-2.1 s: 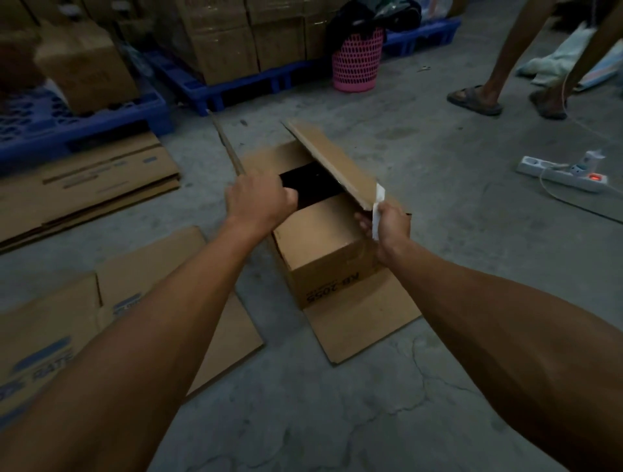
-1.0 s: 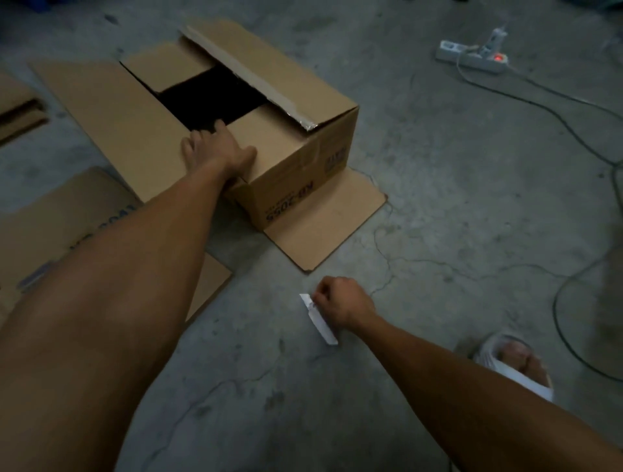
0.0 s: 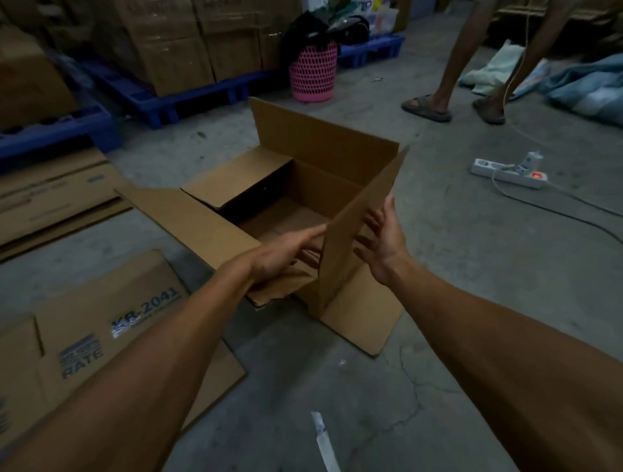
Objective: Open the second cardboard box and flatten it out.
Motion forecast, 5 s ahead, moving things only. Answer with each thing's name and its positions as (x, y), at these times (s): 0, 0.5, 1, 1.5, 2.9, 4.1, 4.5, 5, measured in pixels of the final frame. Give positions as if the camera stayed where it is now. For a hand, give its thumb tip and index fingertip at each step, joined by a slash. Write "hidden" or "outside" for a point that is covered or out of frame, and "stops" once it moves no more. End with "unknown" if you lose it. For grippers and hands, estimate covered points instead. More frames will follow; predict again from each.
KB-2055 cardboard box with yellow stripe: (292, 219) (305, 239) (303, 231) (331, 236) (369, 268) (370, 271) (366, 275) (381, 267)
left hand: (324, 223)/(338, 232) (278, 289)/(310, 265) (312, 287)/(324, 261) (322, 279)/(323, 240) (233, 209)/(223, 198) (271, 245)/(261, 221) (270, 240)/(256, 240) (271, 249)/(261, 248)
right hand: (386, 197)/(361, 210) (419, 268)/(409, 268) (367, 249)/(386, 236) (387, 243)/(387, 248) (381, 301)/(373, 289) (392, 210)/(394, 175) (389, 213)/(392, 181) (461, 204)/(488, 169)

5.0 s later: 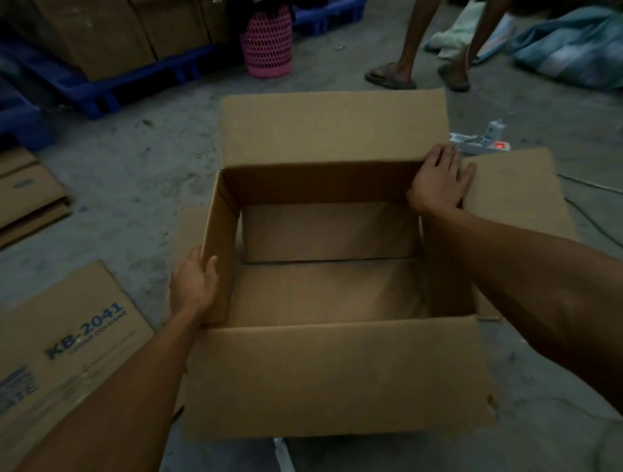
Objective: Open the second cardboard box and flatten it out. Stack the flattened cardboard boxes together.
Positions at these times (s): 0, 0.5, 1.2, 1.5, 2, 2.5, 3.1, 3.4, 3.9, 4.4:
KB-2055 cardboard box with yellow stripe: (336, 263) (313, 246) (277, 227) (276, 224) (263, 229) (231, 273) (225, 286) (227, 291) (213, 277) (189, 260)
left hand: (212, 255)/(204, 254) (175, 252)/(143, 228) (119, 219)/(124, 196) unknown
right hand: (418, 187)/(444, 146) (471, 118)/(465, 99) (416, 176)/(404, 163) (424, 169)/(409, 168) (353, 166)/(362, 155) (262, 279)/(264, 261) (303, 312)/(314, 302) (329, 320)/(352, 329) (302, 288)/(309, 285) (279, 271)/(286, 266)

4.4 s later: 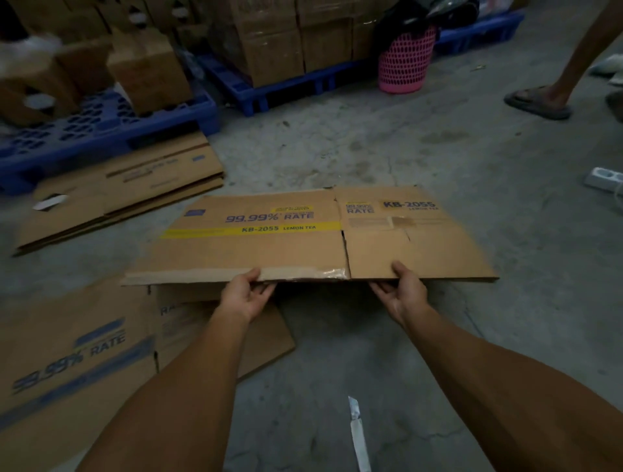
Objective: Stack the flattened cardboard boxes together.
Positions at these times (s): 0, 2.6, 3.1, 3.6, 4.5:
KB-2055 cardboard box with yellow stripe: (316, 236) (122, 337) (119, 342) (116, 346) (65, 315)
flattened KB-2041 cardboard box with blue stripe: (102, 350) (102, 350) (75, 405) (46, 464) (9, 397)
right hand: (388, 265)/(393, 264) (217, 393)/(228, 379) unknown

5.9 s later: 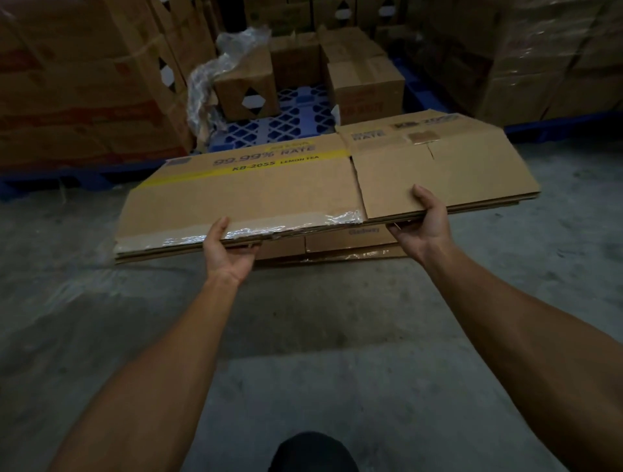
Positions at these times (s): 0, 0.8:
KB-2055 cardboard box with yellow stripe: (326, 175) (329, 222)
flattened KB-2041 cardboard box with blue stripe: (326, 229) (332, 265)
left hand: (235, 219)/(232, 220) (284, 251)/(285, 257)
right hand: (405, 189)/(404, 189) (379, 243)/(377, 246)

